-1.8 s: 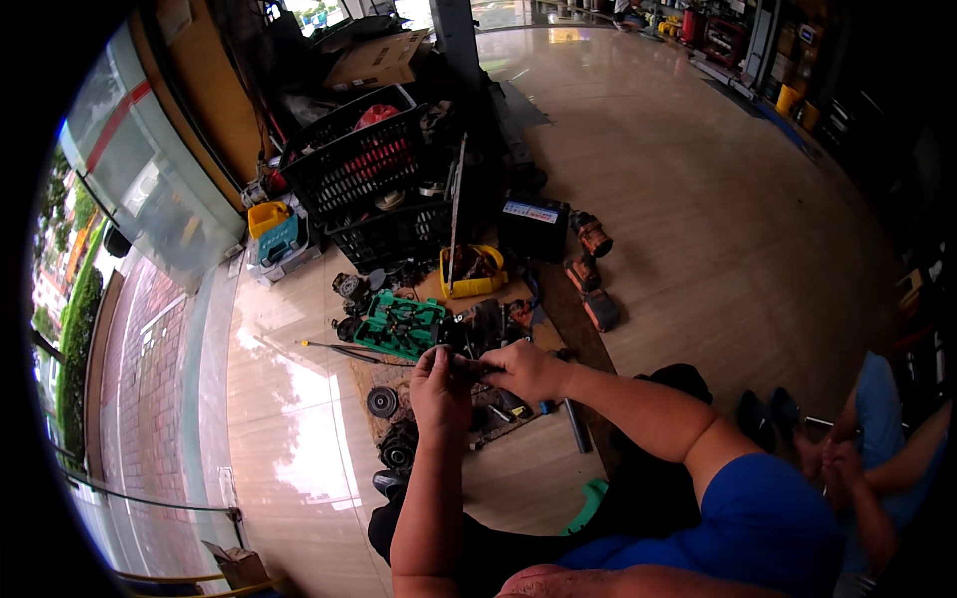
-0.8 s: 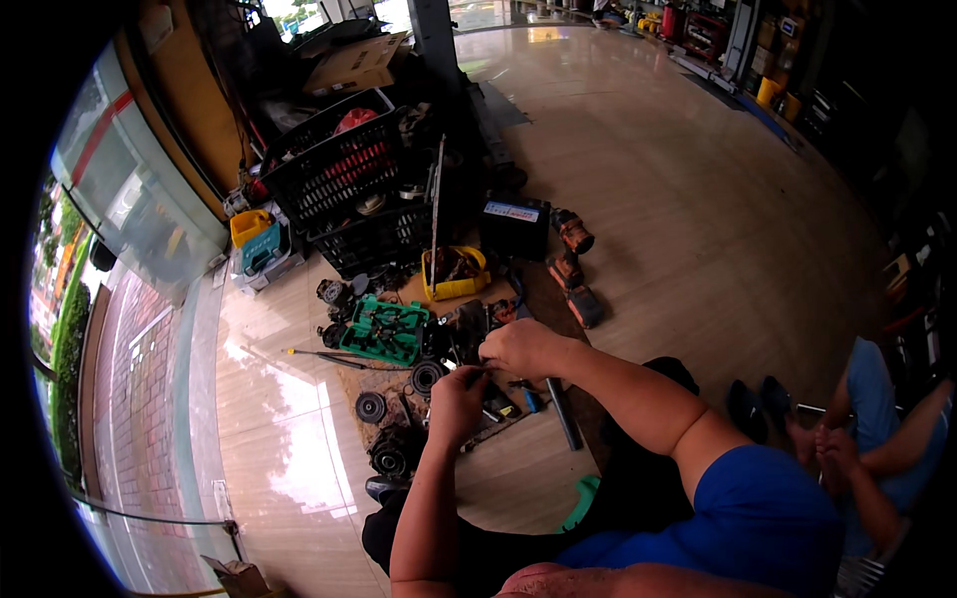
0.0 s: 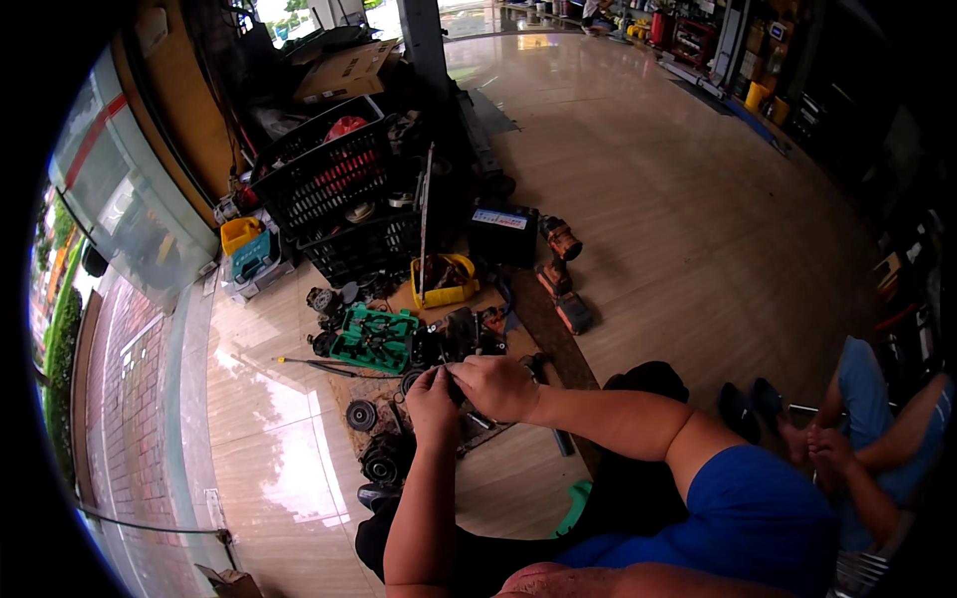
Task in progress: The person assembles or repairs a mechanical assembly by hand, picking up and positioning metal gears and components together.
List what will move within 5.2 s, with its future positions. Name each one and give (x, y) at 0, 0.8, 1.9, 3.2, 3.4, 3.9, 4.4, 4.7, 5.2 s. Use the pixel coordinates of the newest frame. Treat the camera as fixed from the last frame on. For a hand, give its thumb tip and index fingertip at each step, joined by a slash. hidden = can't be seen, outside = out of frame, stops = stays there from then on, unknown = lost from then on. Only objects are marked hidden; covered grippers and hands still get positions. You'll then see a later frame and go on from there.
small dark metal part: (450, 380) (449, 374) (458, 369) (447, 365) (440, 364) (442, 362) (432, 367) (435, 371) (477, 386)
left hand: (441, 367)/(452, 366) (437, 365)/(446, 359) (458, 367)/(463, 363) (430, 359)/(441, 351) (413, 358)/(424, 350) (417, 362)/(426, 352) (398, 360)/(406, 352) (399, 361)/(409, 353) (473, 385)/(481, 389)
right hand: (461, 379)/(456, 371) (458, 380)/(461, 377) (465, 368)/(463, 359) (460, 375)/(463, 371) (455, 379)/(459, 369) (450, 378)/(446, 366) (454, 381)/(451, 377) (460, 387)/(457, 382) (489, 379)/(489, 369)

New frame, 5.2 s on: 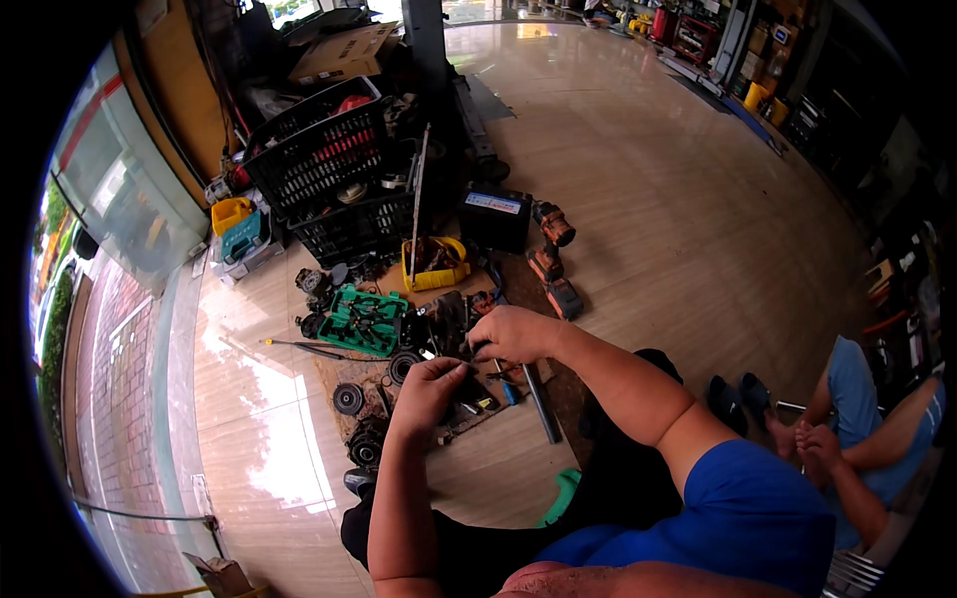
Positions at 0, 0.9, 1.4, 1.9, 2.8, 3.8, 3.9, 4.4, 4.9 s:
small dark metal part: (468, 368) (439, 359) (429, 347) (432, 348) (422, 346) (435, 352) (442, 353) (466, 356) (459, 356)
left hand: (464, 366)/(472, 371) (428, 351)/(435, 344) (416, 343)/(418, 333) (417, 344)/(418, 333) (399, 342)/(402, 331) (410, 342)/(421, 334) (418, 347)/(430, 339) (462, 369)/(470, 367) (457, 363)/(459, 359)
right hand: (480, 361)/(481, 351) (446, 358)/(450, 351) (440, 359)/(438, 352) (447, 362)/(449, 358) (444, 358)/(448, 352) (459, 362)/(452, 356) (464, 359)/(458, 352) (472, 351)/(469, 344) (463, 350)/(471, 346)

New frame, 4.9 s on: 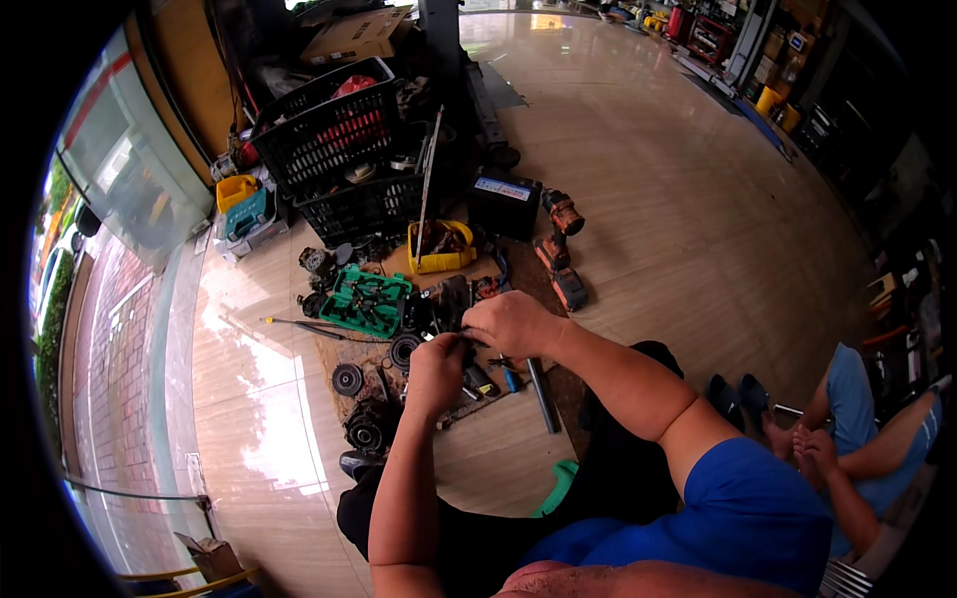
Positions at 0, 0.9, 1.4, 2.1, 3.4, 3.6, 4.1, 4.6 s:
small dark metal part: (465, 338) (425, 321) (427, 325) (444, 323) (433, 325) (437, 326) (477, 339) (479, 339)
left hand: (462, 345)/(465, 342) (397, 318)/(402, 301) (390, 319)/(399, 304) (418, 323)/(429, 306) (398, 317)/(407, 304) (400, 317)/(411, 305) (470, 339)/(483, 338) (478, 352)/(482, 351)
right hand: (470, 332)/(478, 328) (452, 340)/(449, 331) (451, 343)/(451, 332) (452, 340)/(443, 325) (454, 341)/(453, 333) (459, 341)/(454, 330) (487, 343)/(482, 337) (481, 334)/(479, 326)

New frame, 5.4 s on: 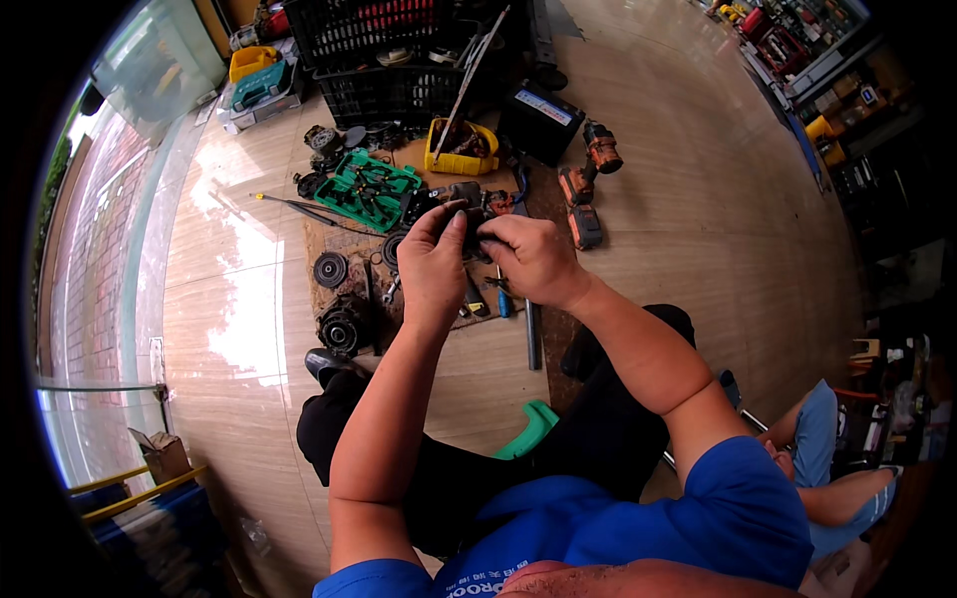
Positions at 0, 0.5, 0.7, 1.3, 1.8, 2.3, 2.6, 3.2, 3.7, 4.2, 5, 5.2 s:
small dark metal part: (473, 229) (460, 223) (460, 224) (463, 223) (474, 222) (480, 225) (482, 227) (499, 231) (500, 230) (465, 225) (473, 232) (493, 239)
left hand: (460, 215)/(465, 202) (431, 210)/(439, 196) (430, 208)/(440, 196) (430, 209)/(443, 194) (446, 215)/(462, 197) (453, 220)/(469, 201) (458, 222)/(476, 205) (477, 229)/(493, 212) (478, 228)/(495, 212) (423, 205)/(431, 193) (440, 210)/(462, 199) (477, 228)/(497, 230)
right hand: (488, 245)/(485, 232) (480, 243)/(481, 233) (480, 245)/(482, 235) (480, 249)/(482, 234) (479, 247)/(471, 231) (483, 245)/(471, 224) (480, 248)/(470, 231) (480, 248)/(472, 231) (481, 251)/(473, 230) (482, 240)/(481, 229) (493, 259)/(483, 246) (503, 265)/(496, 258)

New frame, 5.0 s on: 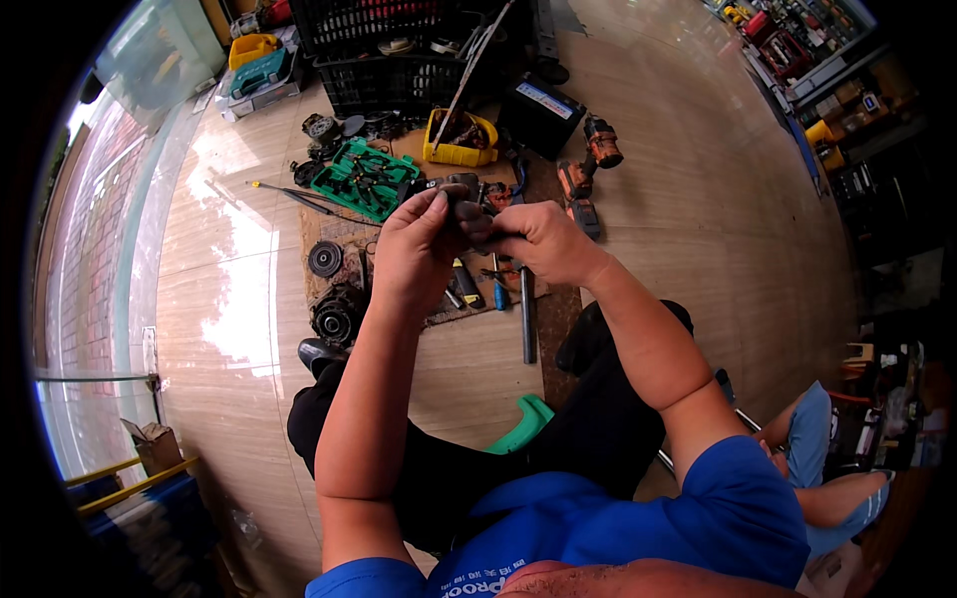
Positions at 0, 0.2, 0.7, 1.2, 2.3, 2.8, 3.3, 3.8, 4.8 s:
small dark metal part: (473, 221) (493, 229) (504, 252) (495, 243) (478, 233) (502, 220) (505, 220) (467, 220) (510, 232)
left hand: (439, 198)/(463, 187) (478, 216)/(498, 219) (503, 266)/(505, 267) (490, 250)/(487, 248) (464, 211)/(471, 208) (502, 234)/(509, 231) (504, 239)/(517, 230) (432, 200)/(441, 185) (495, 226)/(512, 233)
right hand: (492, 249)/(483, 236) (502, 256)/(495, 248) (509, 251)/(502, 242) (502, 239)/(501, 230) (489, 249)/(486, 238) (498, 225)/(490, 215) (498, 224)/(494, 218) (480, 236)/(470, 231) (519, 254)/(510, 242)

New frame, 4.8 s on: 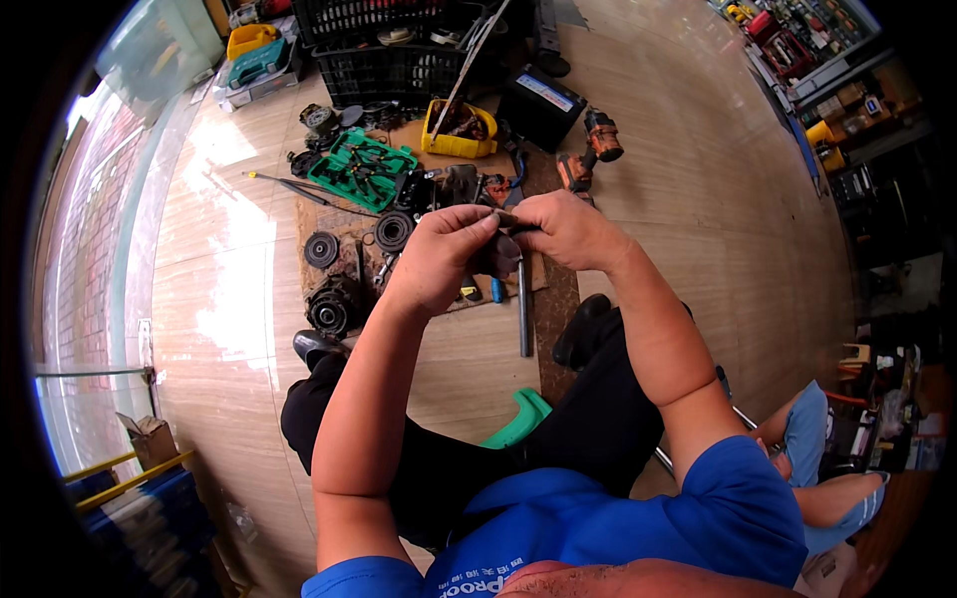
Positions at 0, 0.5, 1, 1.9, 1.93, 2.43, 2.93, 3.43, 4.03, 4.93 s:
small dark metal part: (508, 223) (518, 238) (498, 221) (468, 208) (468, 209) (469, 211) (479, 210) (491, 209) (474, 197) (494, 214)
left hand: (493, 217)/(510, 224) (511, 257)/(512, 253) (495, 232)/(495, 225) (451, 196)/(449, 173) (449, 195)/(449, 172) (443, 191)/(453, 175) (455, 201)/(470, 182) (465, 206)/(479, 188) (429, 180)/(440, 160) (461, 191)/(484, 190)
right hand: (518, 246)/(508, 233) (522, 234)/(524, 223) (505, 220)/(505, 213) (483, 234)/(477, 223) (483, 234)/(477, 224) (478, 236)/(469, 225) (480, 233)/(471, 227) (480, 229)/(474, 223) (488, 215)/(482, 212) (510, 239)/(504, 231)

